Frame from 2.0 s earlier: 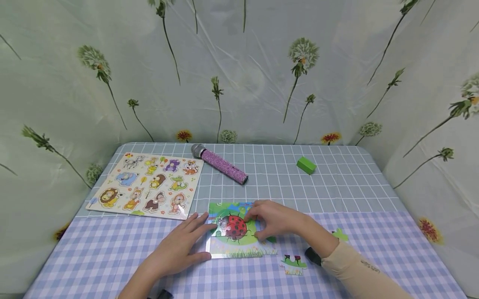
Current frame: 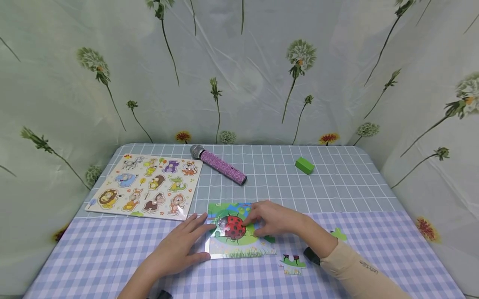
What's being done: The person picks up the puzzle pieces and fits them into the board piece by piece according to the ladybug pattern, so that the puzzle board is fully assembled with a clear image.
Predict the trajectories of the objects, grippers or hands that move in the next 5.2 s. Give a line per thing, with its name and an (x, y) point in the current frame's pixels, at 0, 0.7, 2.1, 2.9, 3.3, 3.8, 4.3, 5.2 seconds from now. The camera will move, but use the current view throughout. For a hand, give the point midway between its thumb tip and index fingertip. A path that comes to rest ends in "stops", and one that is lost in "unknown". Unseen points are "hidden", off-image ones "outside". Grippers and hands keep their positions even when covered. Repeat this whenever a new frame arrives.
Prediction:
right hand: (246, 232) (248, 231) (266, 243) (269, 248) (269, 247) (269, 245) (269, 243) (273, 239)

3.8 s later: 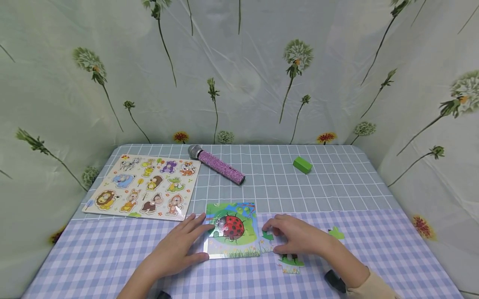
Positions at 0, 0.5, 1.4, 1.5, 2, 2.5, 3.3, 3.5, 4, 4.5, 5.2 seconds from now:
green and pale blue corner puzzle piece: (267, 242) (268, 241) (271, 237) (271, 237) (269, 236) (263, 234) (252, 234) (248, 235) (237, 240) (229, 241) (222, 243)
right hand: (267, 244) (267, 243) (271, 238) (271, 238) (269, 237) (264, 235) (253, 237) (250, 238) (238, 242) (230, 245) (224, 246)

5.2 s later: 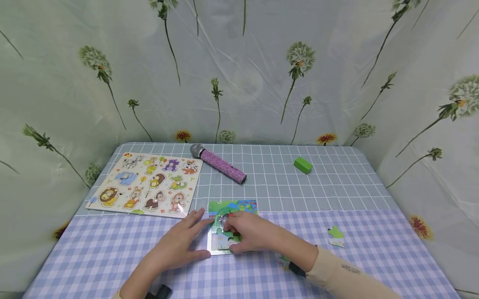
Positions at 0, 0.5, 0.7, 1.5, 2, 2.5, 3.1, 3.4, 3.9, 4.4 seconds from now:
right hand: (226, 243) (223, 244) (222, 244) (219, 244) (218, 245) (218, 244) (231, 239) (245, 236) (263, 236) (283, 258)

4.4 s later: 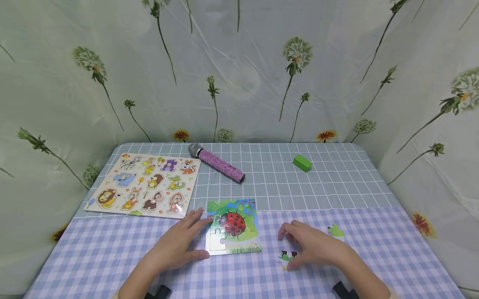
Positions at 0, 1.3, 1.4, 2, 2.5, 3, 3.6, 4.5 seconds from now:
puzzle piece with ladybug legs: (287, 260) (287, 251) (287, 251) (287, 253) (282, 251) (274, 246) (262, 241) (248, 237)
right hand: (281, 258) (282, 257) (282, 257) (283, 257) (279, 256) (271, 250) (260, 244) (247, 240)

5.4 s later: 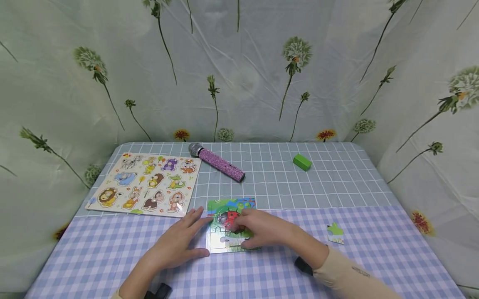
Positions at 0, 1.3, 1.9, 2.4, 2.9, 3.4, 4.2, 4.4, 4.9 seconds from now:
right hand: (235, 242) (230, 244) (230, 244) (231, 244) (234, 244) (259, 234) (311, 224) (323, 228) (330, 232)

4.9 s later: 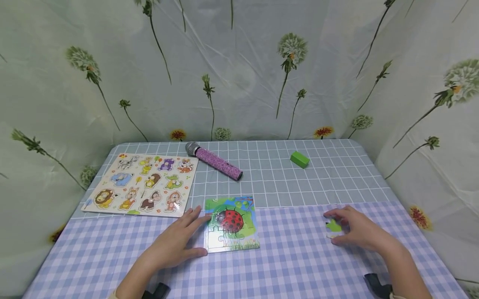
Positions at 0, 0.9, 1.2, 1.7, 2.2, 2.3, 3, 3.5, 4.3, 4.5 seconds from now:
light green grass corner puzzle piece: (334, 228) (334, 228) (333, 229) (316, 223) (295, 222) (289, 222) (266, 227) (255, 233) (250, 236) (249, 236)
right hand: (328, 230) (328, 233) (327, 233) (312, 228) (291, 225) (285, 225) (263, 231) (252, 237) (245, 242) (245, 242)

